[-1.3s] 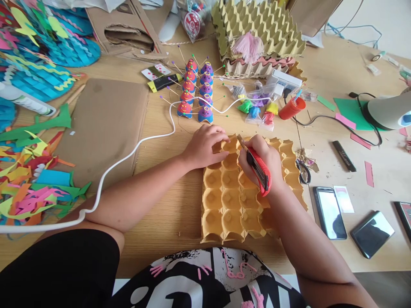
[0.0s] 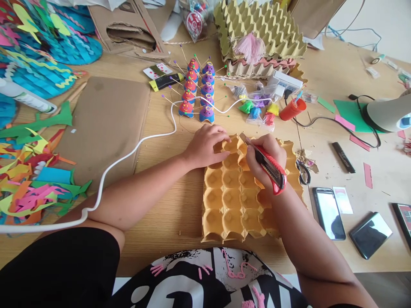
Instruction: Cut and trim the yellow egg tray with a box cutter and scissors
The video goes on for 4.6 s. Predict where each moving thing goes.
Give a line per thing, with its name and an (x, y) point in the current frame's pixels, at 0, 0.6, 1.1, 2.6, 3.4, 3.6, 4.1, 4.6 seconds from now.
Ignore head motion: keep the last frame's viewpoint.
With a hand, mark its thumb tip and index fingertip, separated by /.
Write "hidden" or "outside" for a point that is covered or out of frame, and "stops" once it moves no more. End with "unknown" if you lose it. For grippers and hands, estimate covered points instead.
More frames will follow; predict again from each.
red box cutter: (267, 165) (264, 165) (264, 165) (277, 153) (264, 165) stops
right hand: (249, 148)/(251, 148) (247, 148)/(249, 148) (246, 148)/(249, 148) (256, 140)/(261, 143) (247, 150)/(251, 150) stops

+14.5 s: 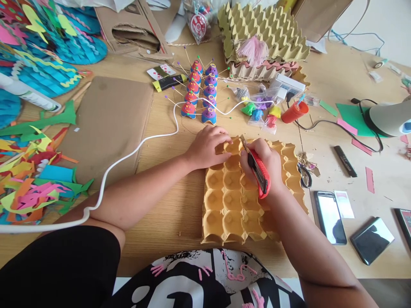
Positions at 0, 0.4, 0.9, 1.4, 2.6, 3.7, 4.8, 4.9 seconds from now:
red box cutter: (257, 169) (265, 167) (258, 167) (256, 167) (253, 165) (268, 171) (262, 170) (262, 171)

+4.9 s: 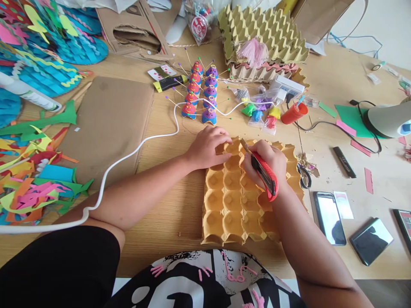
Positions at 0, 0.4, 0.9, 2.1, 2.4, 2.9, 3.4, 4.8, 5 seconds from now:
red box cutter: (262, 171) (261, 168) (264, 167) (253, 164) (256, 166) (258, 159) (269, 167) (265, 167) (264, 167)
right hand: (247, 155)/(250, 155) (246, 153)/(249, 153) (248, 151)/(251, 151) (242, 149)/(246, 150) (243, 151)/(247, 152) (242, 147)/(248, 146) (251, 150)/(254, 150) (248, 151)/(252, 151) (247, 151)/(251, 151)

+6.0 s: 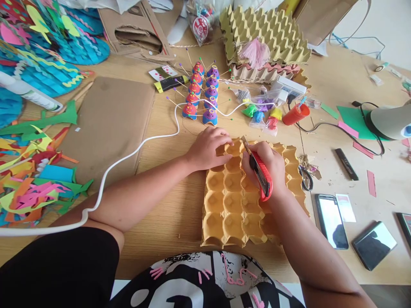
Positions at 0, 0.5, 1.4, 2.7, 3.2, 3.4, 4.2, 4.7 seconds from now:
red box cutter: (259, 171) (257, 170) (251, 163) (279, 157) (271, 167) (271, 169) (257, 172) (262, 171)
right hand: (246, 153)/(249, 155) (245, 153)/(248, 155) (242, 150)/(246, 150) (257, 146)/(261, 148) (251, 151)/(255, 151) (251, 152)/(254, 151) (246, 154)/(248, 155) (248, 153)/(251, 155)

